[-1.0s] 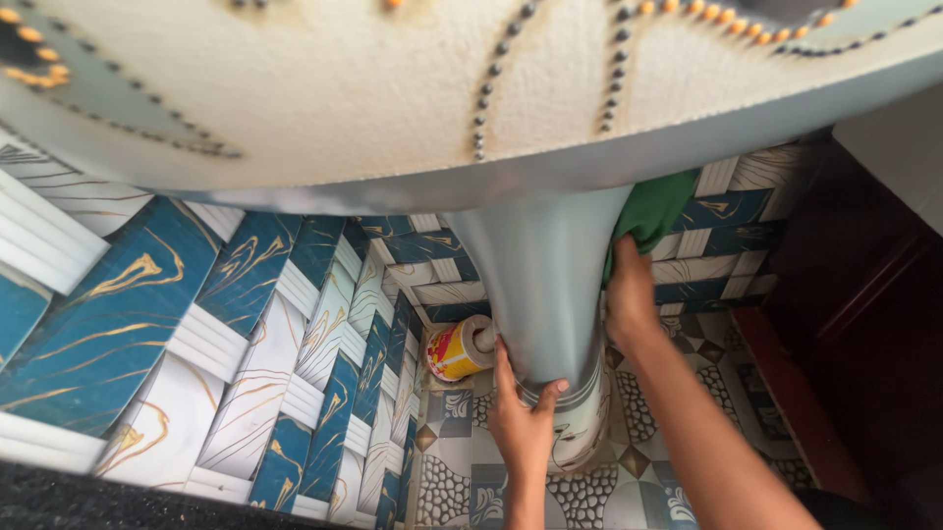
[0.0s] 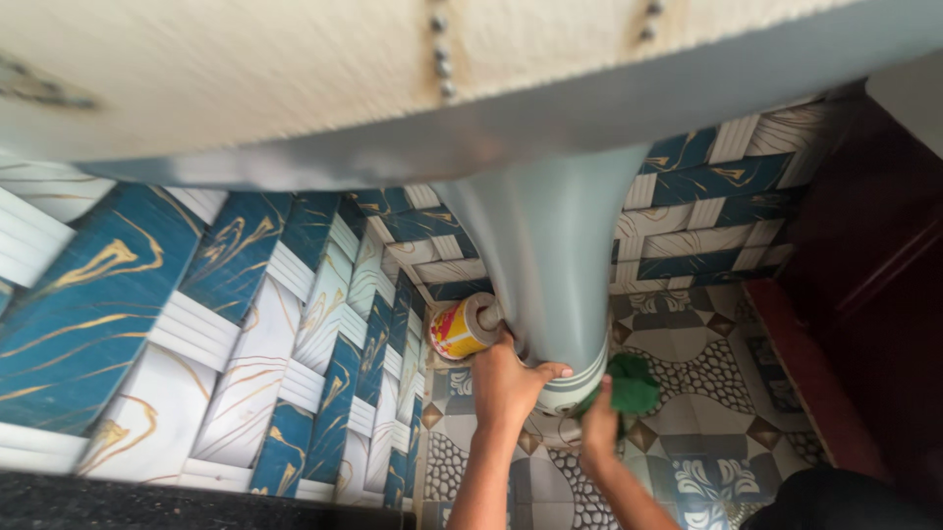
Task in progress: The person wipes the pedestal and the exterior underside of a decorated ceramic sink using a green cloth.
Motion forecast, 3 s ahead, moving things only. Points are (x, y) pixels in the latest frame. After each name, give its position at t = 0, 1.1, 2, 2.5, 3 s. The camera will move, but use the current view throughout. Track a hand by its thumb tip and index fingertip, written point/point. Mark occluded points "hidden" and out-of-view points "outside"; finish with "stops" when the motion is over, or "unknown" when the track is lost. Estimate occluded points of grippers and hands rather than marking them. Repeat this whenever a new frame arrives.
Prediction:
green cloth: (631, 389) (635, 273) (633, 361) (639, 319) (636, 287)
left hand: (569, 369)/(515, 336) (574, 367)/(519, 333) (568, 364)/(509, 327) (569, 358)/(497, 317) (563, 357)/(495, 319)
right hand: (610, 374)/(590, 378) (642, 282)/(608, 278) (613, 354)/(594, 354) (621, 319)/(604, 327) (622, 292)/(597, 299)

